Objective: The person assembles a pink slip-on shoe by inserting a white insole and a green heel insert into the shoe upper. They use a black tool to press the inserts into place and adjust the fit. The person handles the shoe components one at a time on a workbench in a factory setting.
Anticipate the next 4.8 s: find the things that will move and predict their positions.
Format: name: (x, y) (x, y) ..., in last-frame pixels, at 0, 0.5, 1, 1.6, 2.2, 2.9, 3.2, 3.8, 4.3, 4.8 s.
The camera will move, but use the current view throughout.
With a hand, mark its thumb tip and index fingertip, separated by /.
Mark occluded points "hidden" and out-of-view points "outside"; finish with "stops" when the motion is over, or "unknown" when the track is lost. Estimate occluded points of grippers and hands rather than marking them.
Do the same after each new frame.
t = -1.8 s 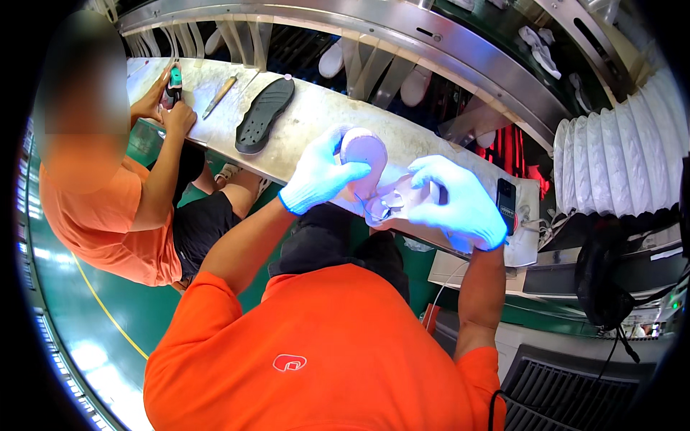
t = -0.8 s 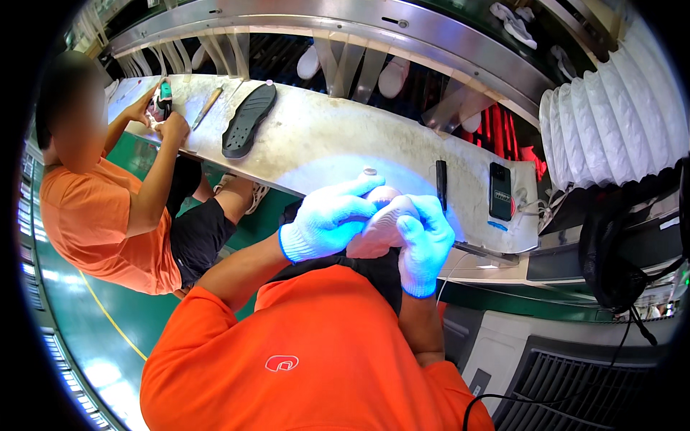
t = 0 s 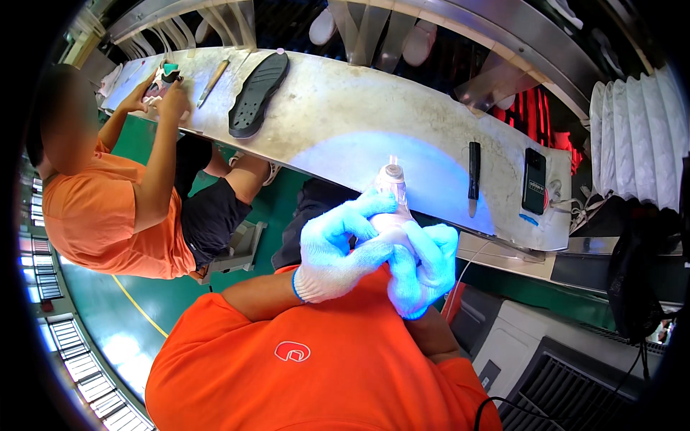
pink shoe upper on green last: (391, 199) (393, 203) (381, 200) (383, 194) (381, 193) (367, 193) (353, 189) (350, 182) (367, 173) (373, 174)
pale shoe sole: (395, 232) (398, 237) (374, 233) (367, 223) (358, 222) (349, 210) (335, 203) (335, 200) (359, 200) (366, 202)
left hand: (391, 248)/(376, 238) (388, 249)/(373, 229) (364, 246)/(379, 211) (361, 227)/(373, 200) (345, 230)/(352, 198) (346, 218)/(339, 182) (343, 217)/(332, 185) (337, 217)/(326, 178) (359, 195)/(360, 161) (361, 194)/(363, 158)
right hand: (390, 245)/(403, 226) (394, 246)/(429, 212) (365, 240)/(405, 199) (351, 232)/(396, 184) (333, 235)/(379, 189) (337, 229)/(386, 181) (329, 220)/(371, 172) (330, 218)/(370, 175) (343, 212)/(380, 189) (343, 213)/(371, 215)

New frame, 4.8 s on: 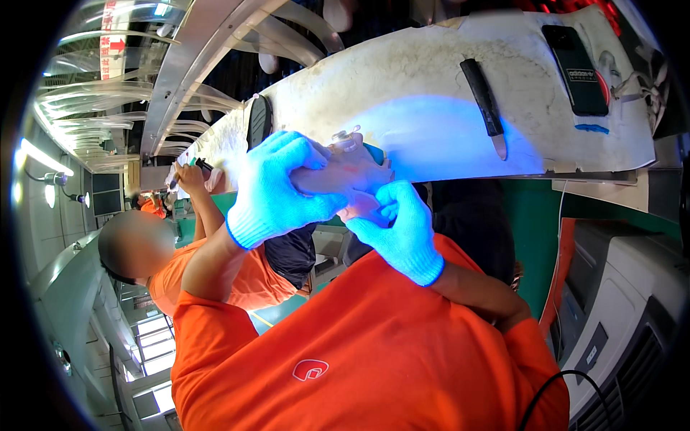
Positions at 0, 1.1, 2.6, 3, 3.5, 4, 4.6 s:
pink shoe upper on green last: (350, 170) (332, 168) (404, 153) (352, 199) (332, 208) (363, 193) (385, 189)
pale shoe sole: (356, 201) (347, 193) (432, 168) (368, 229) (342, 242) (385, 265) (410, 267)
left hand: (339, 200)/(316, 169) (333, 199)/(313, 166) (412, 217)/(391, 190) (393, 246)/(367, 223) (356, 267)/(327, 261) (368, 265)/(363, 257) (401, 295)/(406, 228)
right hand: (346, 218)/(380, 206) (339, 204)/(350, 155) (437, 201)/(460, 143) (331, 257)/(344, 198) (326, 266)/(338, 215) (355, 277)/(364, 230) (387, 279)/(392, 246)

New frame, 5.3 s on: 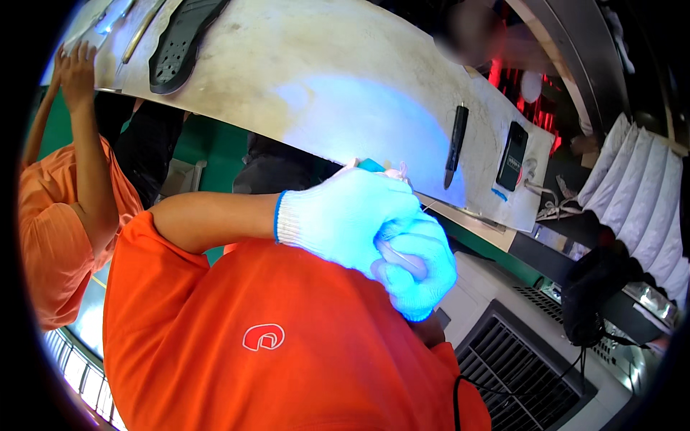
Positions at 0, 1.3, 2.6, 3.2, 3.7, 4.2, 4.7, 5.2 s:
pink shoe upper on green last: (379, 172) (342, 134) (342, 143) (341, 135) (346, 134) (344, 141) (354, 141) (347, 137)
pale shoe sole: (401, 259) (391, 189) (340, 175) (349, 169) (357, 166) (347, 164) (346, 171) (361, 172)
left hand: (383, 264)/(390, 229) (359, 197)/(372, 175) (339, 152)/(331, 83) (327, 181)/(338, 166) (336, 166)/(314, 153) (335, 175)/(332, 118) (348, 170)/(346, 128) (344, 157)/(357, 107)
right hand: (388, 256)/(393, 239) (366, 209)/(382, 149) (364, 175)/(372, 122) (364, 168)/(366, 138) (353, 170)/(368, 155) (351, 177)/(363, 122) (342, 162)/(369, 112) (341, 129)/(381, 95)

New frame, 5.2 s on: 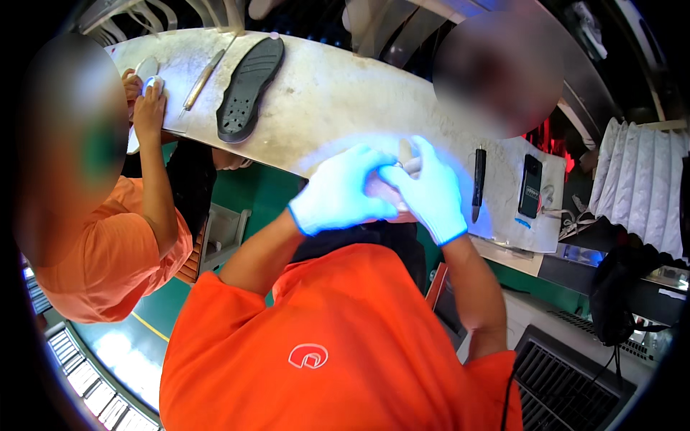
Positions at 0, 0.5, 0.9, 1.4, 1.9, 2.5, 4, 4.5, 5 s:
pink shoe upper on green last: (388, 185) (397, 150) (441, 174) (440, 171) (418, 193) (385, 227) (426, 235) (437, 199) (444, 216)
pale shoe sole: (401, 213) (420, 148) (464, 171) (462, 176) (408, 222) (377, 258) (416, 272) (424, 225) (433, 237)
left hand: (388, 201)/(395, 160) (386, 175)/(410, 129) (436, 203)/(425, 150) (437, 200)/(445, 142) (405, 236)/(385, 167) (362, 260)/(377, 241) (397, 275)/(433, 244) (435, 233)/(464, 175) (448, 233)/(472, 196)
right hand: (383, 179)/(413, 149) (431, 125)/(409, 132) (483, 174)/(467, 125) (469, 157)/(460, 132) (413, 241)/(444, 222) (379, 269)/(392, 251) (408, 283)/(454, 218) (410, 234)/(460, 187) (425, 230)/(463, 173)

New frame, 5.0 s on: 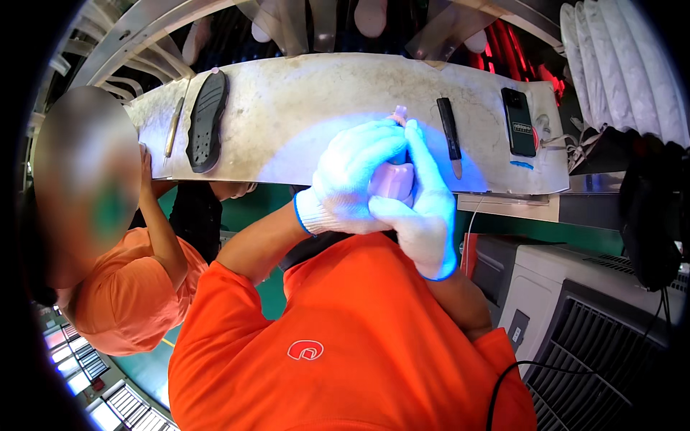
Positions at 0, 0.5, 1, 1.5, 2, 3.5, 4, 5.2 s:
pink shoe upper on green last: (394, 176) (335, 141) (337, 131) (340, 130) (335, 119) (323, 134) (326, 150) (300, 153)
pale shoe sole: (388, 201) (342, 165) (340, 153) (342, 150) (337, 138) (338, 157) (332, 179) (310, 175)
black-handled knife tool: (450, 135) (434, 110) (375, 92) (384, 84) (372, 70) (347, 104) (333, 128) (284, 120)
left hand: (408, 193)/(413, 142) (313, 183)/(304, 116) (339, 176)/(329, 97) (343, 163)/(347, 105) (334, 154)/(335, 96) (334, 167)/(313, 125) (338, 178)/(321, 142) (320, 164)/(297, 127)
right hand: (378, 196)/(405, 124) (424, 122)/(446, 95) (394, 37)/(388, 39) (387, 22)/(357, 27) (392, 12)/(364, 15) (394, 39)/(350, 48) (410, 90)/(331, 111) (278, 111)/(284, 112)

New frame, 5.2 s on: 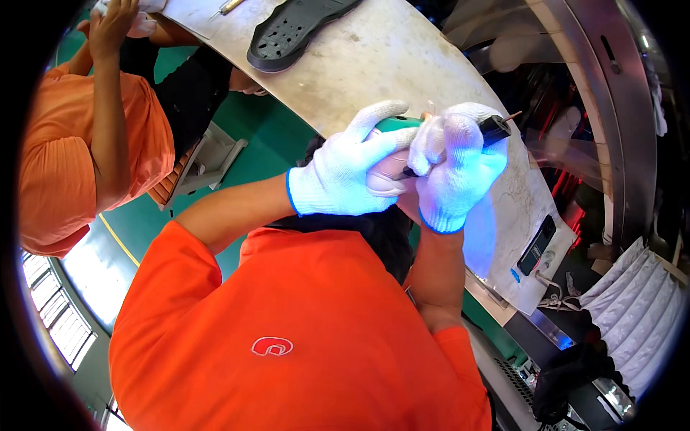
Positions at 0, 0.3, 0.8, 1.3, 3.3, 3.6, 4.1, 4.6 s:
pink shoe upper on green last: (397, 156) (416, 159) (428, 173) (430, 177) (421, 158) (423, 168) (425, 170) (433, 179)
pale shoe sole: (390, 186) (403, 191) (400, 200) (402, 203) (403, 190) (401, 199) (397, 200) (399, 204)
black-handled knife tool: (453, 149) (466, 156) (472, 182) (472, 195) (463, 156) (479, 177) (473, 167) (467, 191)
left hand: (402, 179)/(422, 135) (410, 196)/(428, 145) (405, 194)/(430, 166) (406, 195)/(438, 174) (419, 192)/(426, 144) (412, 195)/(424, 150) (408, 185)/(429, 161) (409, 192)/(425, 174)
right hand: (441, 118)/(442, 124) (495, 136)/(476, 142) (527, 213)/(489, 191) (537, 204)/(501, 201) (529, 140)/(488, 129) (559, 189)/(486, 172) (562, 197)/(474, 167) (537, 226)/(488, 186)

